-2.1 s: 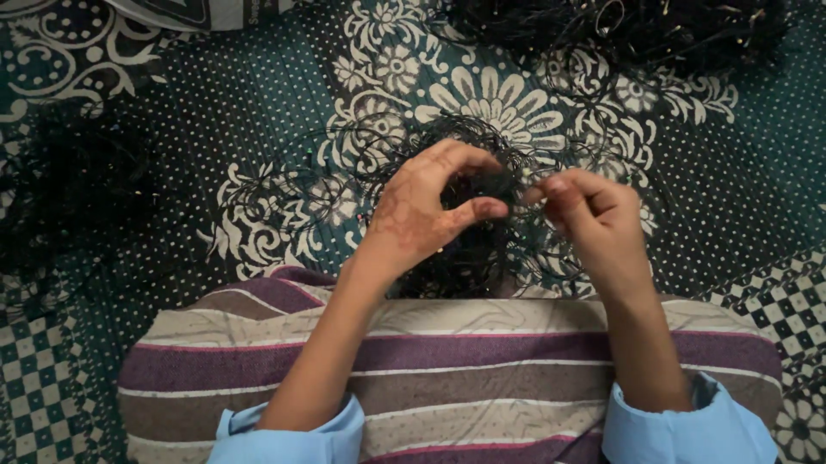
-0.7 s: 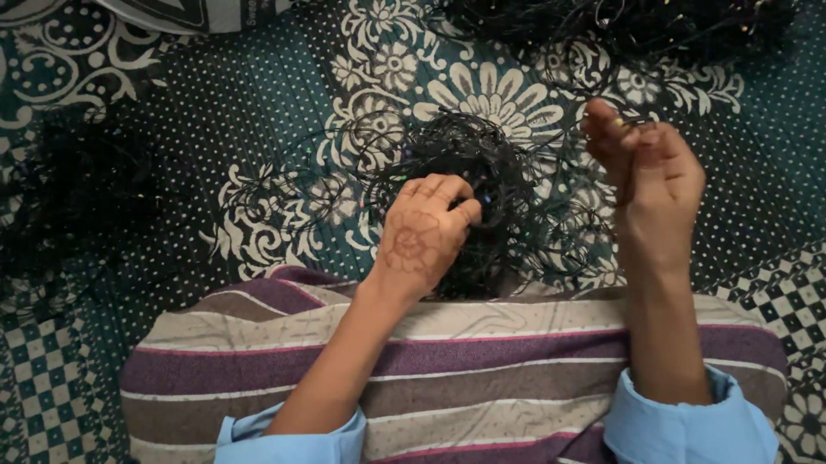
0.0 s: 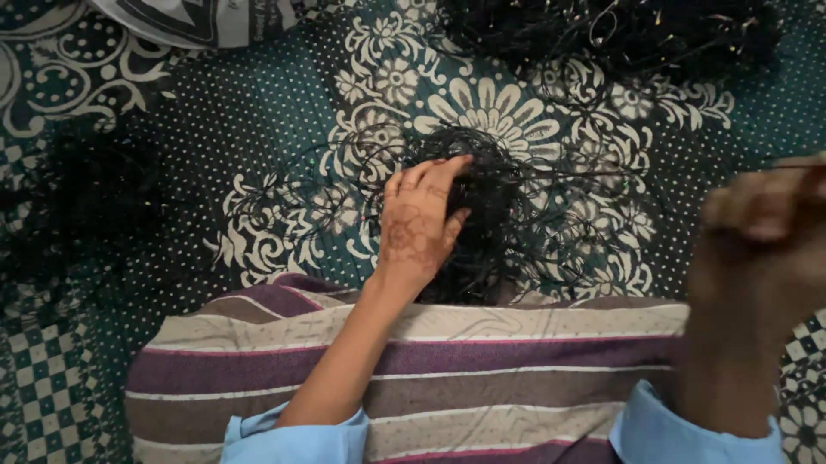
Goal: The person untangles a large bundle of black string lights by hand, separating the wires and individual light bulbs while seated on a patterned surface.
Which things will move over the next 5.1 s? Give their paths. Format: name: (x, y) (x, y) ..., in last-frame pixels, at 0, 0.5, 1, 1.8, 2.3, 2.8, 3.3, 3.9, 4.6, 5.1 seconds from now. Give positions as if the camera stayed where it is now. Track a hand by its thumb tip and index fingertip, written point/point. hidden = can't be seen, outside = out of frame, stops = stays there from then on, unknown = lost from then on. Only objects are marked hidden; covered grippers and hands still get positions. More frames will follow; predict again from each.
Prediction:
tangled bundle of black string lights: (471, 213) (466, 210) (477, 216) (471, 213) (469, 214) (466, 213) (471, 216) (473, 217) (457, 224) (462, 228)
left hand: (464, 213)/(467, 159) (488, 220)/(482, 193) (467, 212)/(470, 194) (468, 213)/(478, 187) (456, 196)/(455, 163) (488, 221)/(483, 200) (479, 209)/(477, 197) (443, 180)/(446, 181) (456, 185)/(446, 169) (447, 190)/(462, 192)
right hand: outside/(795, 221) outside/(825, 240) (643, 174)/(714, 127) (560, 184)/(556, 185) (576, 168)/(561, 188) (589, 163)/(565, 177) (525, 219)/(539, 166) (550, 176)/(544, 176) (534, 182)/(530, 180) (545, 173)/(538, 178)

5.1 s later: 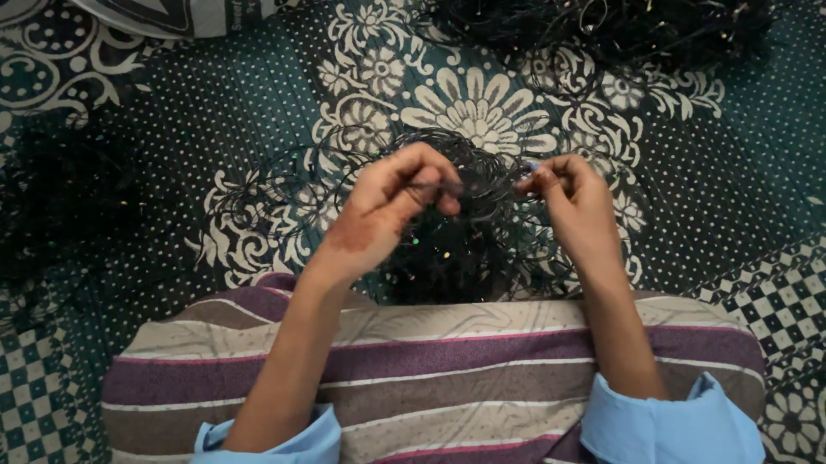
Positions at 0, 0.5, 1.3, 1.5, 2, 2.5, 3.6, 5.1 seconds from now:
tangled bundle of black string lights: (456, 222) (449, 213) (461, 220) (454, 212) (459, 207) (458, 212) (468, 220) (425, 212)
left hand: (440, 183)/(455, 185) (420, 204)/(389, 146) (458, 254)/(461, 170) (393, 175)/(390, 126) (374, 186)/(359, 143) (433, 186)/(424, 160) (448, 181)/(433, 126) (262, 109)/(277, 121)
right hand: (541, 165)/(534, 170) (555, 174)/(551, 163) (534, 185)/(536, 164) (585, 163)/(588, 138) (611, 164)/(613, 141) (534, 207)/(529, 175) (621, 146)/(582, 148) (557, 203)/(563, 167)

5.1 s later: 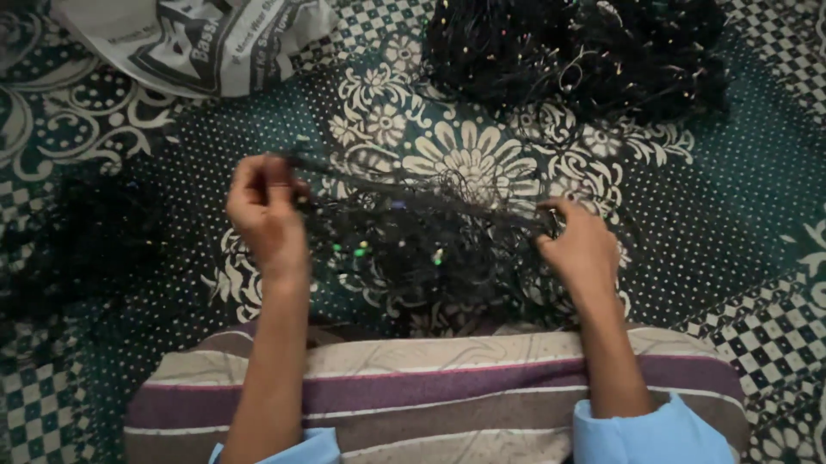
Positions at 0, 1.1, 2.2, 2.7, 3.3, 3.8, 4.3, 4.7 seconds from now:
tangled bundle of black string lights: (419, 247) (363, 250) (372, 248) (374, 251) (404, 274) (400, 232) (419, 289) (437, 243)
left hand: (276, 156)/(288, 166) (231, 138)/(231, 146) (243, 166)/(240, 167) (300, 172)/(296, 152) (401, 233)/(373, 166) (314, 193)/(312, 175) (381, 240)/(344, 182) (365, 195)/(365, 180)
right hand: (543, 240)/(547, 208) (676, 191)/(721, 163) (715, 183)/(720, 177) (657, 207)/(703, 182) (501, 169)/(486, 176) (617, 104)/(586, 125) (527, 92)/(496, 84) (665, 96)/(625, 103)

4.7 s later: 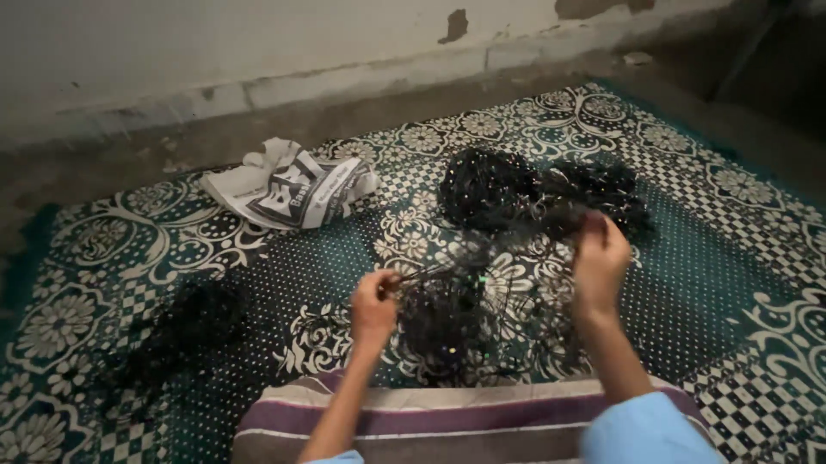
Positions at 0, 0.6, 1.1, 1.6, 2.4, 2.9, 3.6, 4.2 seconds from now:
tangled bundle of black string lights: (454, 303) (466, 315) (467, 321) (467, 321) (494, 323) (510, 318) (491, 318) (485, 318)
left hand: (397, 292)/(397, 280) (334, 319)/(327, 305) (325, 314)/(313, 301) (346, 282)/(347, 278) (237, 289)/(247, 260) (138, 284)/(133, 267) (399, 321)/(396, 288) (381, 259)/(391, 267)
right hand: (595, 214)/(574, 220) (568, 304)/(607, 279) (551, 314)/(574, 271) (427, 303)/(440, 254) (494, 277)/(492, 267) (532, 289)/(531, 266) (496, 273)/(487, 267) (470, 309)/(482, 268)

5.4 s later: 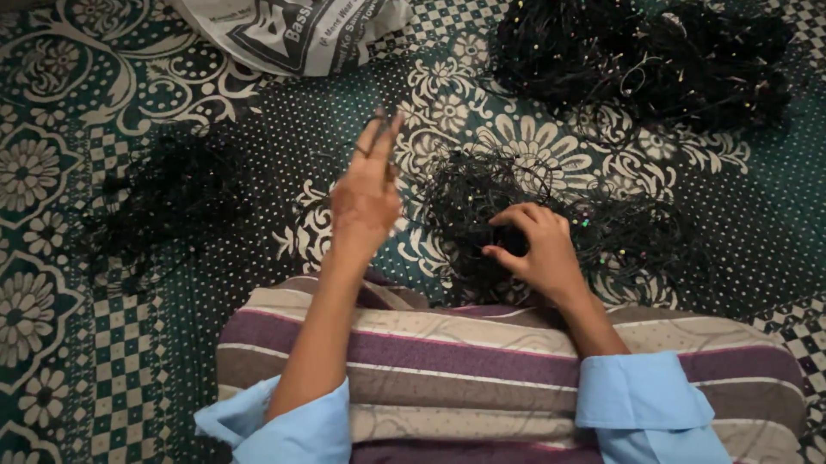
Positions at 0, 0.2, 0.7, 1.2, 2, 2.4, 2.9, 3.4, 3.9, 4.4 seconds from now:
left hand: (387, 167)/(389, 117) (316, 153)/(304, 146) (383, 214)/(395, 196) (437, 199)/(446, 198) (436, 167)/(435, 163) (471, 194)/(471, 175) (448, 191)/(456, 183) (460, 194)/(458, 187) (506, 244)/(487, 207) (495, 210)/(486, 211)
right hand: (486, 252)/(496, 223) (486, 254)/(495, 224) (486, 256)/(493, 226) (500, 255)/(503, 234) (537, 227)/(536, 213) (547, 206)/(546, 185) (596, 232)/(584, 214) (491, 273)/(517, 247) (523, 239)/(518, 226) (513, 249)/(530, 216)

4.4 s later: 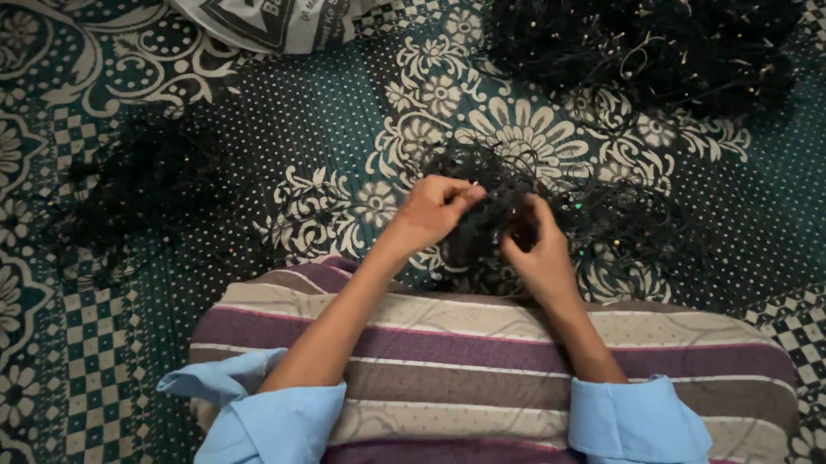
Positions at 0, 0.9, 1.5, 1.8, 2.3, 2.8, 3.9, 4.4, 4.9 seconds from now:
tangled bundle of black string lights: (493, 209) (504, 209) (496, 207) (501, 209) (500, 211) (500, 211) (535, 227) (546, 244) (552, 243)
left hand: (483, 194)/(474, 196) (492, 205)/(467, 196) (453, 186)/(446, 179) (402, 150)/(396, 149) (419, 151)/(426, 152) (452, 174)/(468, 174) (473, 172)/(458, 106) (534, 178)/(540, 163) (548, 170)/(561, 131)
right hand: (503, 234)/(520, 200) (510, 226)/(513, 213) (545, 203)/(538, 201) (608, 200)/(605, 193) (617, 211)/(606, 177) (525, 189)/(562, 139) (740, 147)/(706, 69) (719, 169)/(697, 89) (745, 165)/(720, 71)

